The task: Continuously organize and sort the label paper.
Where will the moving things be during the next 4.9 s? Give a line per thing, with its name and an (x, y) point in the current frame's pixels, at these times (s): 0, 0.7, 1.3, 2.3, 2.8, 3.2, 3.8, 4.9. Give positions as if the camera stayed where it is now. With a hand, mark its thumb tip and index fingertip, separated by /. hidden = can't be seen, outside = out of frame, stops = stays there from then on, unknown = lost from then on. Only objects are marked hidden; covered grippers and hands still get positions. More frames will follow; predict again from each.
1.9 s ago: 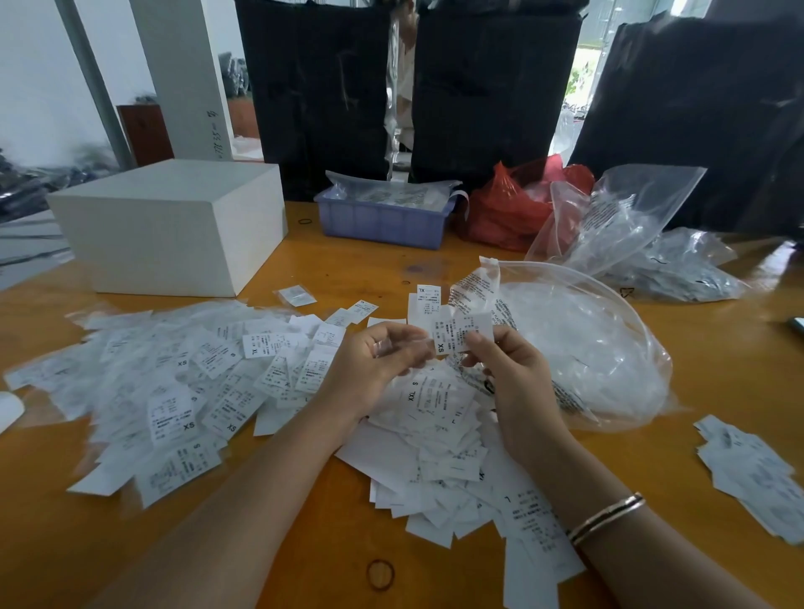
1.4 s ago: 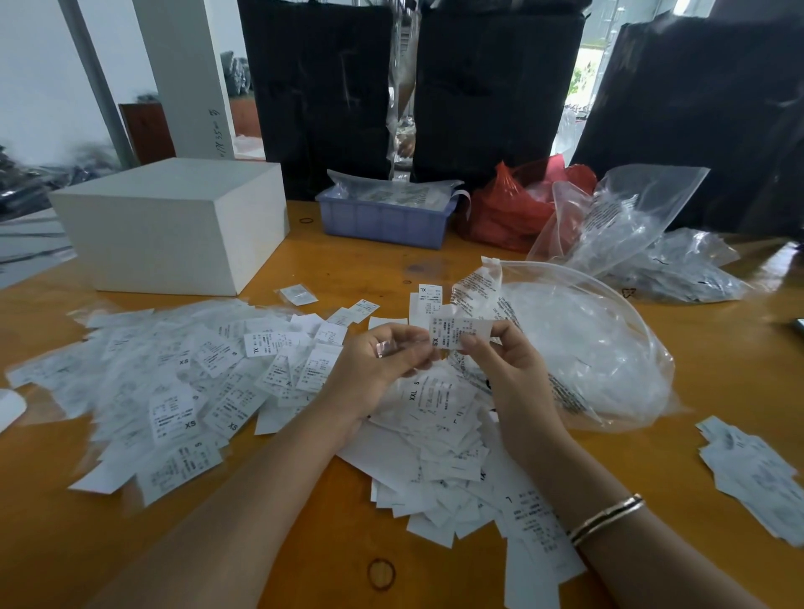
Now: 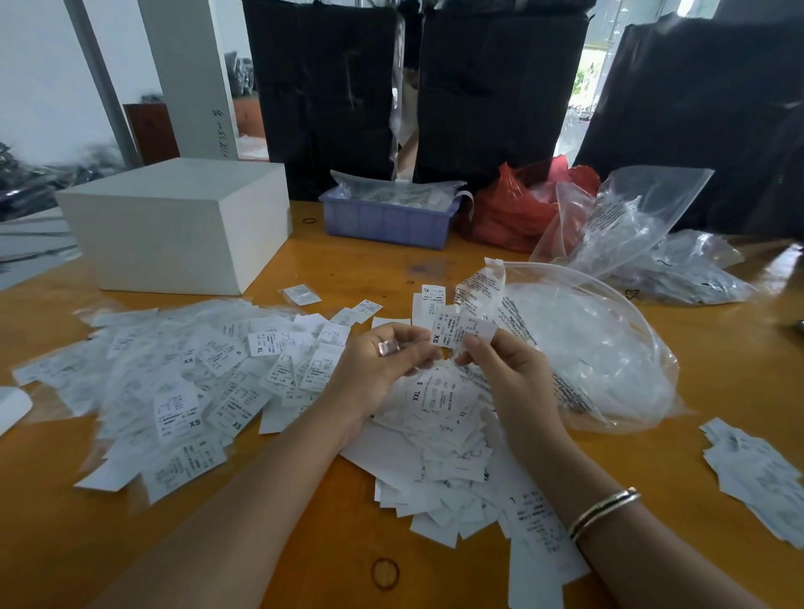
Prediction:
white printed label: (464, 331) (452, 355) (417, 358) (310, 367) stops
small clear plastic sleeve: (418, 340) (432, 345) (417, 357) (310, 367) stops
white printed label: (435, 397) (435, 397) (435, 397) (435, 397) (435, 397) (435, 397) (432, 394) (487, 327)
small clear plastic sleeve: hidden hidden hidden hidden hidden (471, 335) (414, 341) (430, 347)
left hand: (431, 340)/(429, 333) (433, 342)/(430, 333) (434, 363)/(439, 336) (408, 357)/(418, 342) (422, 363)/(432, 356) (448, 352)/(443, 328) (413, 327)/(409, 329) (438, 355)/(440, 332)
right hand: (463, 336)/(458, 353) (451, 352)/(452, 378) (432, 366)/(407, 343) (549, 350)/(544, 331) (555, 336)/(543, 344) (482, 339)/(480, 337) (418, 396)/(418, 369) (481, 326)/(478, 329)

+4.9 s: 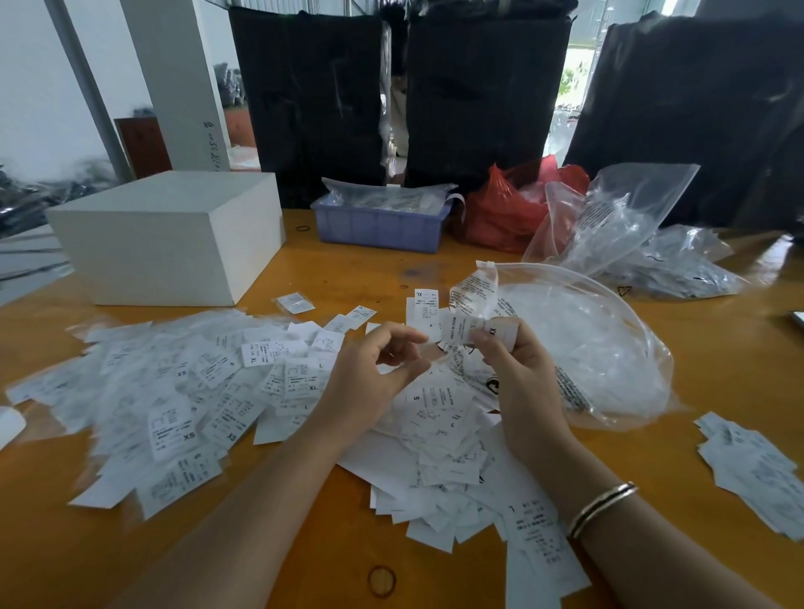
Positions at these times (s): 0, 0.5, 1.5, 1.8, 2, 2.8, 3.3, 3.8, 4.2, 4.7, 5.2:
white printed label: (477, 330) (483, 331) (479, 333) (478, 332) (481, 332) (479, 333) (472, 340) (495, 333) (495, 331) (470, 353) (433, 370)
small clear plastic sleeve: (422, 352) (426, 347) (433, 350) (439, 362) (445, 364) (445, 366) (445, 367) (437, 354) (437, 354) (437, 357) (430, 369)
left hand: (430, 360)/(431, 337) (425, 352)/(423, 332) (423, 348)/(429, 343) (437, 355)/(444, 352) (440, 362)/(449, 359) (437, 361)/(449, 364) (436, 361)/(445, 359) (422, 348)/(432, 344) (425, 350)/(435, 345) (426, 354)/(431, 346) (435, 361)/(438, 347)
right hand: (472, 329)/(469, 332) (475, 329)/(473, 334) (479, 329)/(476, 333) (477, 330)/(471, 335) (482, 329)/(474, 332) (478, 330)/(472, 335) (471, 336)/(465, 339) (493, 327)/(491, 334) (491, 325)/(489, 334) (465, 346)/(462, 353) (433, 366)/(428, 318)

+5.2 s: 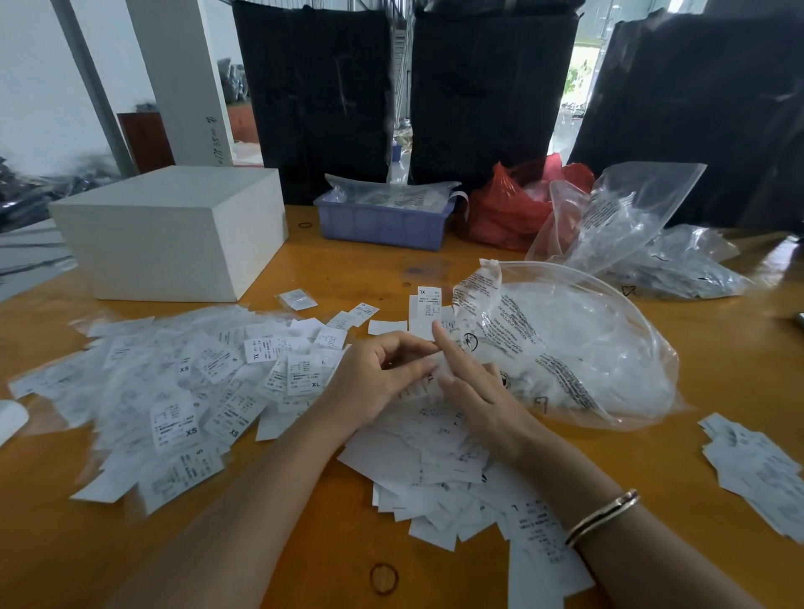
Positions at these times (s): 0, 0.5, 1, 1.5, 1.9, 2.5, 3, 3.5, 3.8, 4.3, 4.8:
white printed label: (437, 368) (343, 395) (332, 383) (321, 371) (321, 371) hidden hidden hidden hidden hidden hidden
small clear plastic sleeve: (435, 367) (343, 395) (332, 383) (321, 371) (321, 371) hidden hidden hidden hidden hidden hidden
white printed label: hidden (433, 398) (433, 398) (433, 398) (433, 398) (428, 392) (447, 366) (485, 325) (473, 331) (467, 330) (459, 335)
small clear plastic sleeve: hidden hidden hidden (490, 327) (442, 355) (426, 330) (423, 331) (429, 346) (427, 342) (419, 326) (425, 331)
left hand: (438, 359)/(442, 345) (338, 322)/(333, 303) (385, 342)/(394, 337) (422, 346)/(431, 334) (446, 365)/(443, 366) (410, 334)/(427, 334) (407, 325)/(428, 339) (418, 334)/(435, 349) (417, 334)/(436, 343) (402, 323)/(417, 333) (415, 333)/(424, 331)
right hand: (436, 364)/(432, 315) (553, 338)/(554, 321) (560, 333)/(553, 331) (505, 332)/(501, 308) (449, 356)/(446, 334) (430, 379)/(439, 383) (451, 363)/(445, 328) (481, 335)/(476, 319) (465, 338)/(463, 328) (462, 340)/(457, 344) (455, 342)/(449, 351)

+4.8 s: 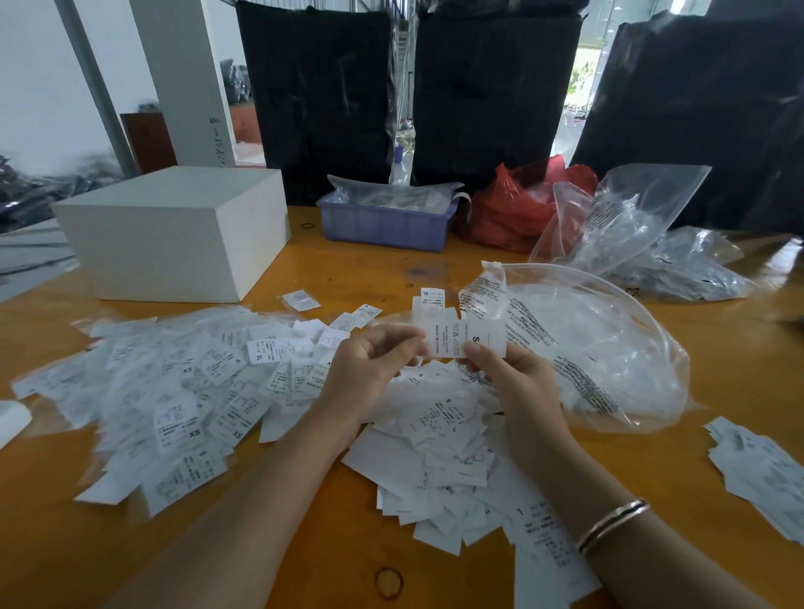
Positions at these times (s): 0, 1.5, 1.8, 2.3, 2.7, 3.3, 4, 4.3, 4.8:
white printed label: (464, 338) (386, 339) (346, 404) hidden hidden hidden hidden hidden hidden
small clear plastic sleeve: (430, 333) (386, 339) (345, 404) hidden hidden hidden hidden hidden hidden
white printed label: (441, 417) (441, 417) (441, 417) (441, 417) (441, 417) (440, 416) (471, 336) (476, 335) (477, 320)
small clear plastic sleeve: hidden hidden hidden hidden (478, 331) (422, 328) (426, 341) (431, 348) (439, 353)
left hand: (419, 335)/(428, 333) (396, 335)/(387, 318) (342, 345)/(335, 309) (399, 351)/(410, 340) (437, 353)/(440, 320) (406, 326)/(416, 332) (417, 334)/(421, 335) (412, 339)/(429, 330) (439, 359)/(438, 351)
right hand: (460, 345)/(453, 353) (509, 331)/(504, 293) (554, 347)/(563, 340) (576, 338)/(564, 322) (499, 342)/(492, 314) (433, 410)/(417, 391) (466, 351)/(469, 315) (473, 345)/(480, 309) (466, 343)/(459, 343)

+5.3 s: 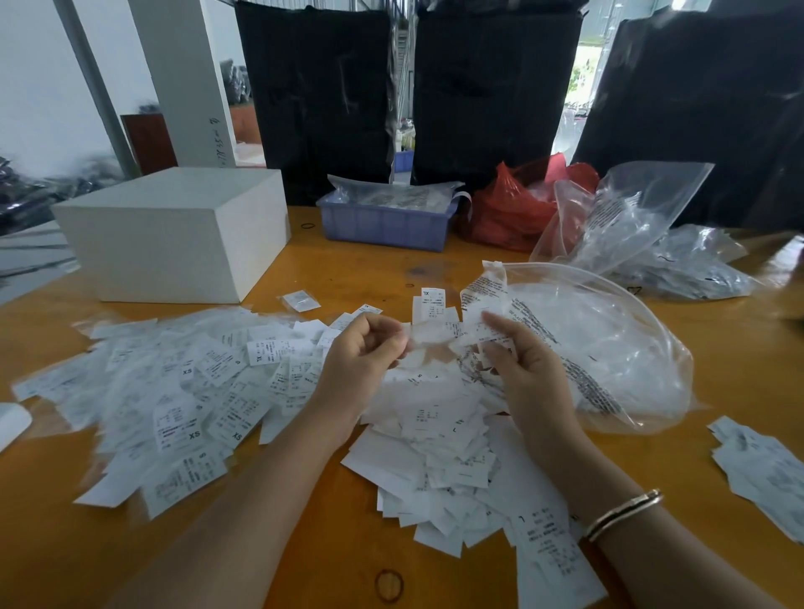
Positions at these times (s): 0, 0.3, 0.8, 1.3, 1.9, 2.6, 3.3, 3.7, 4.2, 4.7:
white printed label: (480, 337) (481, 329) (481, 339) (472, 343) (463, 350) (420, 355) (356, 359) (317, 362) stops
small clear plastic sleeve: (426, 345) (432, 351) (444, 374) (443, 364) (443, 366) (420, 355) (355, 359) (317, 362) stops
white printed label: hidden hidden hidden hidden hidden hidden hidden hidden (429, 381) (448, 357)
small clear plastic sleeve: hidden hidden hidden hidden hidden hidden hidden (512, 330) (424, 330) (415, 323)
left hand: (400, 334)/(404, 331) (424, 340)/(419, 341) (447, 368)/(439, 360) (431, 351)/(439, 356) (438, 361)/(439, 345) (426, 343)/(424, 327) (367, 340)/(369, 324) (440, 355)/(447, 335) (407, 331)/(412, 331) (402, 320)/(417, 327)
right hand: (484, 340)/(482, 308) (474, 343)/(467, 338) (470, 343)/(471, 334) (470, 344)/(468, 340) (463, 352)/(462, 348) (438, 379)/(421, 331) (562, 346)/(556, 346) (520, 329)/(520, 323) (444, 382)/(429, 353) (465, 350)/(461, 363)

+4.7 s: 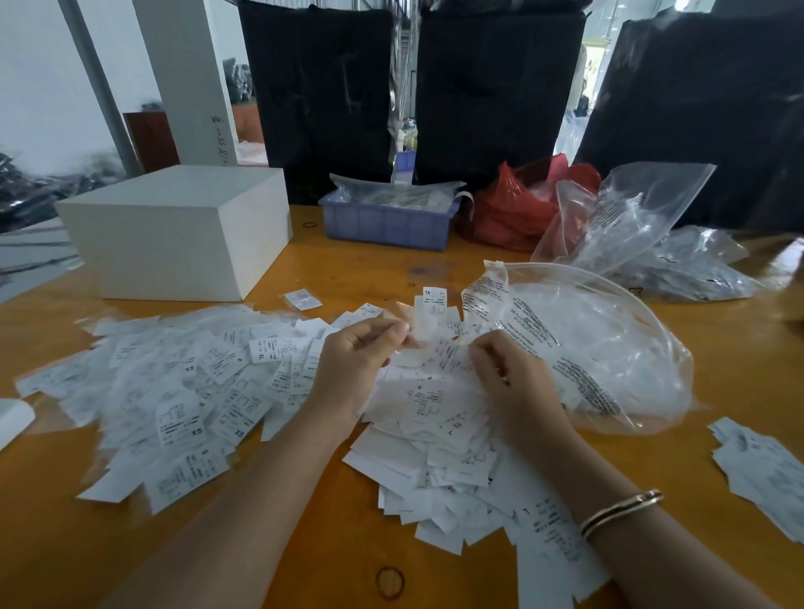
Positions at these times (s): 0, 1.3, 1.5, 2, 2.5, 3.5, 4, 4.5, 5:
white printed label: (450, 355) (470, 340) (472, 339) (471, 345) (473, 344) (471, 348) (468, 357) (498, 332) (492, 333)
small clear plastic sleeve: (417, 321) (439, 369) (443, 371) (444, 374) (447, 376) (446, 373) (446, 371) (441, 357) (443, 366)
left hand: (404, 319)/(420, 326) (440, 363)/(430, 360) (445, 368)/(435, 362) (450, 375)/(436, 365) (451, 378)/(437, 365) (447, 371)/(441, 361) (445, 366)/(437, 359) (437, 357)/(439, 357) (447, 365)/(436, 358)
right hand: (467, 349)/(463, 362) (484, 338)/(487, 337) (482, 339)/(488, 337) (484, 341)/(488, 339) (485, 340)/(489, 338) (486, 344)/(484, 339) (477, 352)/(475, 348) (509, 327)/(506, 316) (496, 333)/(498, 320)

